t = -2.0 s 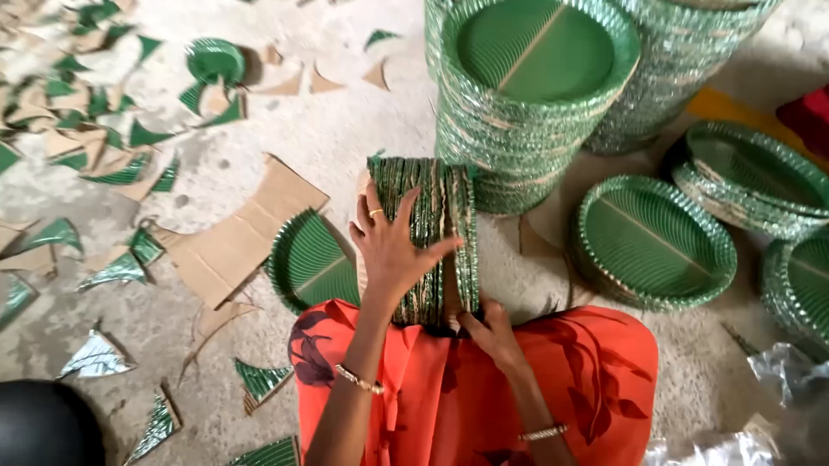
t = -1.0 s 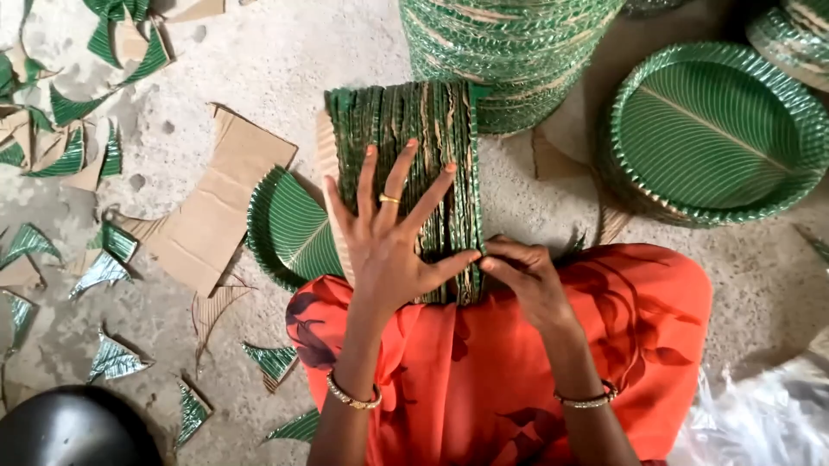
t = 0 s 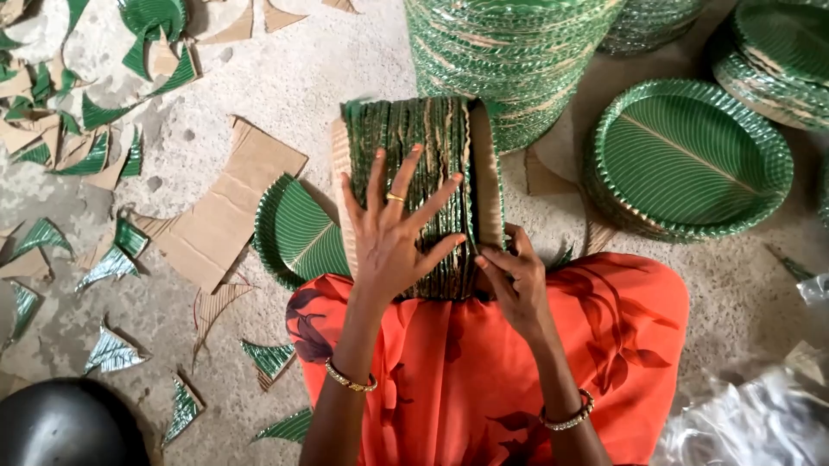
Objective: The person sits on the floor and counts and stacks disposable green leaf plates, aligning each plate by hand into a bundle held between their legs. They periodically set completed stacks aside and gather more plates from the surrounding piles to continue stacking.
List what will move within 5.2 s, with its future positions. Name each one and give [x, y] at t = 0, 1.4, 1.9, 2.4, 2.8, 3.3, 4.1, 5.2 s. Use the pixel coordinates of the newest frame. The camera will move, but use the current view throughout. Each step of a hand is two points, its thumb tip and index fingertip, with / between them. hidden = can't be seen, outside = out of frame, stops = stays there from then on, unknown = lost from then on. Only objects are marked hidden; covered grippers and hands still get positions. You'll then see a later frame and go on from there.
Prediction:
bundle of green leaf plates: [414, 197] [479, 196] [475, 195] [457, 180] [417, 199] stops
right hand: [477, 258]/[479, 243] outside outside [478, 257]/[515, 212] [490, 261]/[480, 237] [500, 252]/[501, 231] [509, 260]/[494, 243] [505, 266]/[494, 254]

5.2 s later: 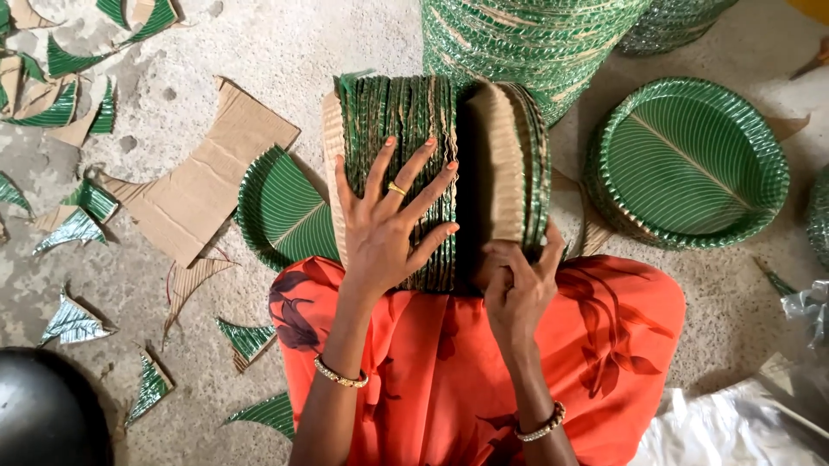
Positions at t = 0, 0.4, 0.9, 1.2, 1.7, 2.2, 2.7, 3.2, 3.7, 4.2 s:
left hand: [461, 223]/[456, 165] [458, 222]/[455, 165] [453, 218]/[453, 164] [448, 214]/[454, 165] [445, 213]/[458, 178] [441, 212]/[453, 164] [441, 213]/[458, 177] [437, 212]/[462, 185] [439, 218]/[447, 169] [432, 217]/[437, 165]
right hand: [504, 259]/[494, 246] [505, 256]/[504, 245] [500, 255]/[501, 248] [462, 256]/[481, 248] [501, 264]/[494, 245] [483, 263]/[475, 244] [465, 248]/[478, 246] [471, 248]/[478, 239] [452, 255]/[462, 239] [459, 261]/[464, 244]

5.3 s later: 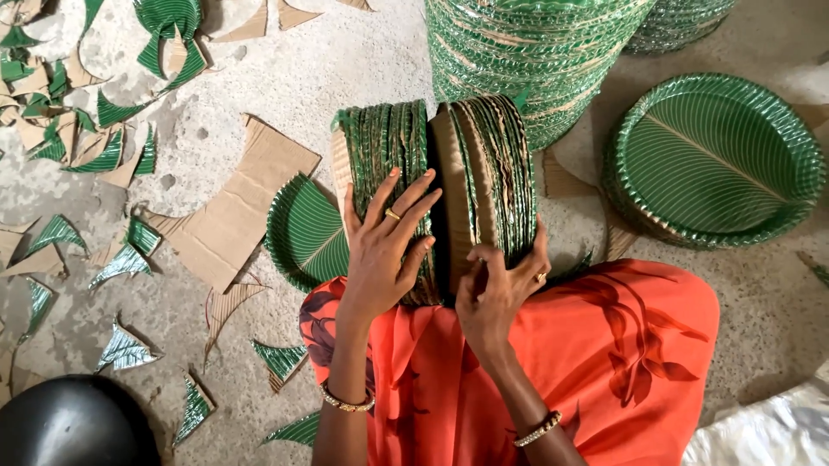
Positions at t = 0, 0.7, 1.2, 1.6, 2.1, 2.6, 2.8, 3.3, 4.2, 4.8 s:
bundle of green leaf plates: [431, 198] [443, 203] [412, 209] [421, 213] [436, 210] [424, 216] stops
left hand: [433, 235]/[439, 190] [476, 254]/[467, 195] [489, 253]/[466, 181] [487, 253]/[463, 186] [489, 250]/[463, 184] [483, 243]/[457, 183] [490, 242]/[456, 183] [485, 242]/[455, 184] [476, 249]/[457, 191] [473, 247]/[457, 190]
right hand: [482, 271]/[478, 253] [506, 272]/[506, 256] unknown

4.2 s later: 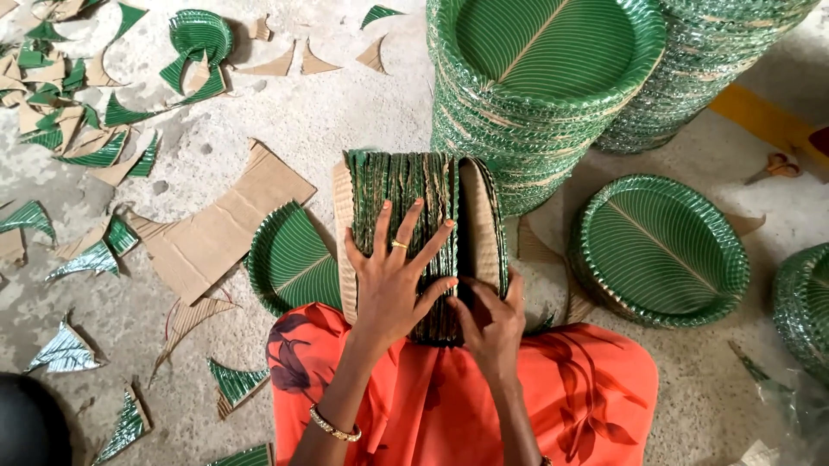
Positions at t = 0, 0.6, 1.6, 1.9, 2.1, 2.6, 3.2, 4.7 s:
left hand: [458, 278]/[449, 223] [455, 275]/[449, 223] [452, 274]/[447, 223] [446, 273]/[445, 224] [443, 272]/[444, 222] [444, 271]/[441, 221] [446, 273]/[441, 222] [435, 271]/[443, 226]
right hand: [456, 299]/[469, 278] [473, 297]/[474, 280] [470, 300]/[468, 284] [488, 295]/[497, 278] [480, 300]/[471, 289] [482, 298]/[474, 290] [465, 297]/[475, 284] [454, 295]/[465, 294]

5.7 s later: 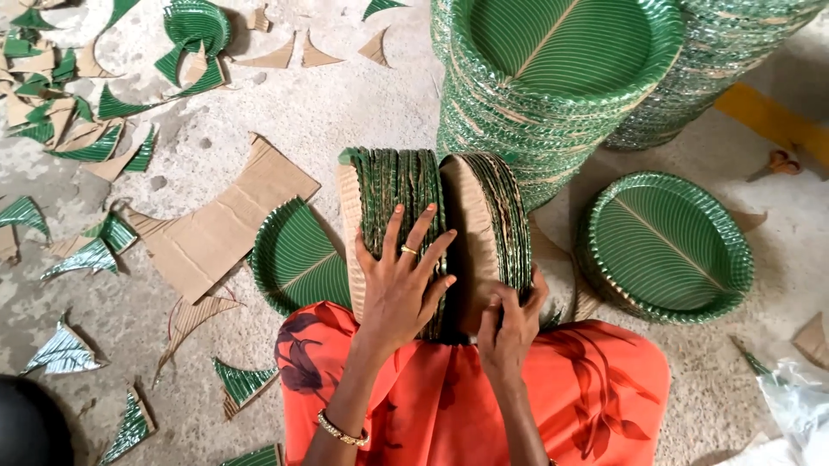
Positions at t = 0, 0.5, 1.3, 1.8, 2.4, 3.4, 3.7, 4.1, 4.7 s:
bundle of green leaf plates: [395, 241] [394, 243] [459, 243] [432, 240] [412, 246] [414, 248] stops
small stack of green leaf plates: [487, 239] [485, 239] outside [800, 349] stops
left hand: [450, 272]/[449, 227] [441, 279]/[457, 253] [470, 273]/[458, 230] [475, 273]/[467, 226] [456, 272]/[459, 225] [439, 271]/[443, 227] [434, 272]/[441, 227] stops
right hand: [495, 301]/[493, 291] [463, 301]/[518, 271] outside [652, 316]/[669, 304] [470, 293]/[472, 281] [466, 286]/[468, 273] [486, 286]/[480, 263] [454, 286]/[460, 265] [468, 287]/[470, 267]

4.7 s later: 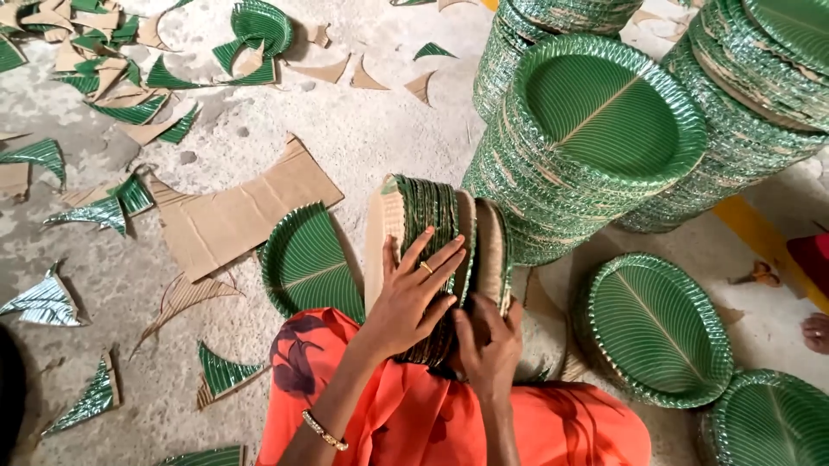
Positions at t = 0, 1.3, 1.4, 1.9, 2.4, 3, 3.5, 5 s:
bundle of green leaf plates: [435, 272] [428, 269] [431, 268] [435, 266] [432, 267] [442, 261] [448, 260] [462, 264]
left hand: [455, 295]/[463, 250] [443, 290]/[455, 248] [442, 290]/[455, 249] [437, 288]/[454, 250] [420, 283]/[433, 240] [420, 289]/[435, 249] [433, 302]/[453, 256] [452, 318]/[465, 260]

